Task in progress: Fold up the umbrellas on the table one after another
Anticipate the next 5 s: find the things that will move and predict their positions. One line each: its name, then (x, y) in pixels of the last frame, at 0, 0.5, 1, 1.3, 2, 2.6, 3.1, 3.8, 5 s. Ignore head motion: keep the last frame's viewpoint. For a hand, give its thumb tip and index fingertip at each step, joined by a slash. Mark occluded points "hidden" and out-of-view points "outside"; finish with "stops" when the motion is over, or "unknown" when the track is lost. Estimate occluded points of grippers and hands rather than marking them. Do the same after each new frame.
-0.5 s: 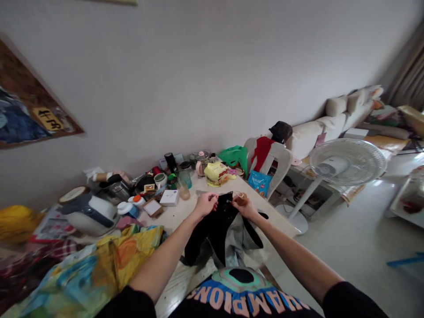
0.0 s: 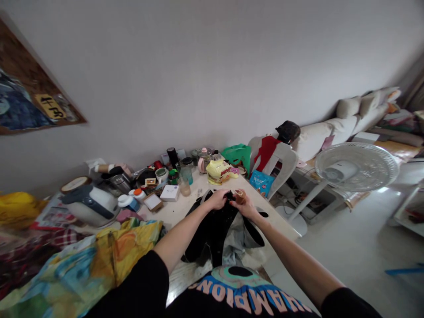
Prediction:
grey and black folding umbrella with wooden handle: (223, 228) (220, 231) (218, 223) (221, 221) (229, 228) (225, 225) (229, 225) (229, 228) (225, 217)
left hand: (226, 199)/(233, 194) (226, 201)/(230, 193) (195, 224)/(199, 213) (206, 226)/(208, 226) (230, 207)/(233, 208) (196, 206)/(195, 203) (220, 205)/(222, 206) (227, 206)/(228, 197) (223, 230)/(229, 230)
right hand: (231, 202)/(231, 194) (225, 210)/(226, 189) (228, 203)/(228, 194) (229, 204)/(229, 195) (233, 209)/(231, 196) (234, 205)/(231, 201) (231, 206)/(228, 200) (230, 207)/(226, 202) (228, 202)/(228, 200)

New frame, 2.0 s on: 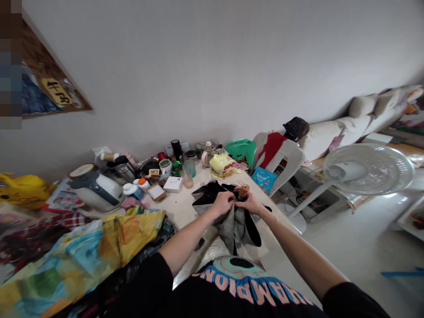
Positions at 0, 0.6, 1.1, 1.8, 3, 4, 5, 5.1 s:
grey and black folding umbrella with wooden handle: (231, 221) (226, 218) (230, 219) (231, 221) (227, 210) (231, 210) (237, 214) (238, 215)
left hand: (232, 201)/(235, 202) (198, 198)/(197, 195) (222, 198)/(225, 199) (229, 200)/(231, 192) (225, 223)/(230, 223) (211, 248)/(215, 234) (234, 198)/(234, 199) (235, 198)/(234, 199)
right hand: (236, 203)/(234, 190) (236, 200)/(233, 195) (234, 200)/(231, 194) (232, 201)/(229, 196) (231, 196)/(230, 194) (239, 189)/(239, 187) (237, 192)/(237, 191) (237, 195)/(237, 191)

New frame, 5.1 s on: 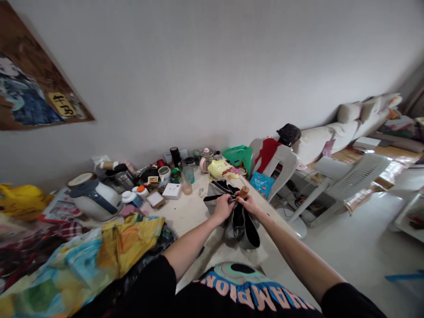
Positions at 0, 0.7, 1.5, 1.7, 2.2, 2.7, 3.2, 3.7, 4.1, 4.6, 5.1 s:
grey and black folding umbrella with wooden handle: (237, 219) (232, 214) (226, 228) (228, 226) (225, 228) (226, 230) (228, 235) (226, 237) (227, 237) (228, 240) (226, 236)
left hand: (233, 203)/(233, 203) (233, 243)/(233, 233) (213, 205)/(216, 204) (222, 204)/(225, 205) (204, 199)/(207, 201) (213, 214)/(208, 217) (221, 218)/(224, 221) (215, 212)/(213, 208) (211, 225)/(209, 225) (216, 222)/(218, 220) (199, 216)/(201, 215)
right hand: (235, 199)/(235, 195) (232, 196)/(234, 196) (227, 207)/(228, 207) (226, 208)/(225, 199) (226, 215)/(226, 212) (226, 214)/(225, 211) (227, 217)/(222, 212) (226, 222)/(227, 221) (230, 222)/(230, 220) (229, 223)/(229, 221) (232, 221)/(231, 219)

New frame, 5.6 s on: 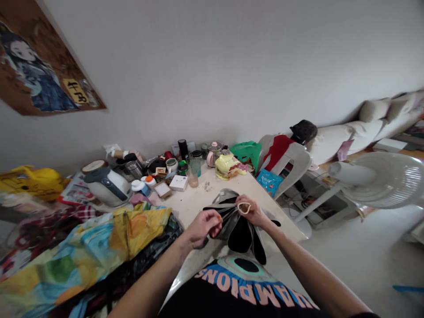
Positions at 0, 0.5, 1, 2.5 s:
grey and black folding umbrella with wooden handle: (236, 225) (243, 181) (239, 174) (228, 174)
left hand: (223, 218)/(220, 223) (231, 199)/(237, 199) (226, 210)/(226, 204) (229, 208)/(221, 212)
right hand: (238, 209)/(238, 209) (229, 210)/(229, 211) (238, 228)/(221, 213) (269, 187)/(268, 176)

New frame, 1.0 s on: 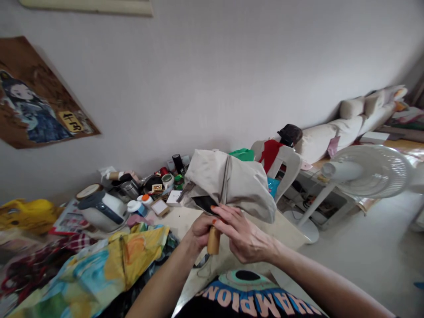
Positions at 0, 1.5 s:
grey and black folding umbrella with wooden handle: (229, 184) (218, 185)
left hand: (221, 222)/(220, 215) (223, 219)/(216, 224)
right hand: (233, 239)/(214, 225) (256, 193)/(253, 184)

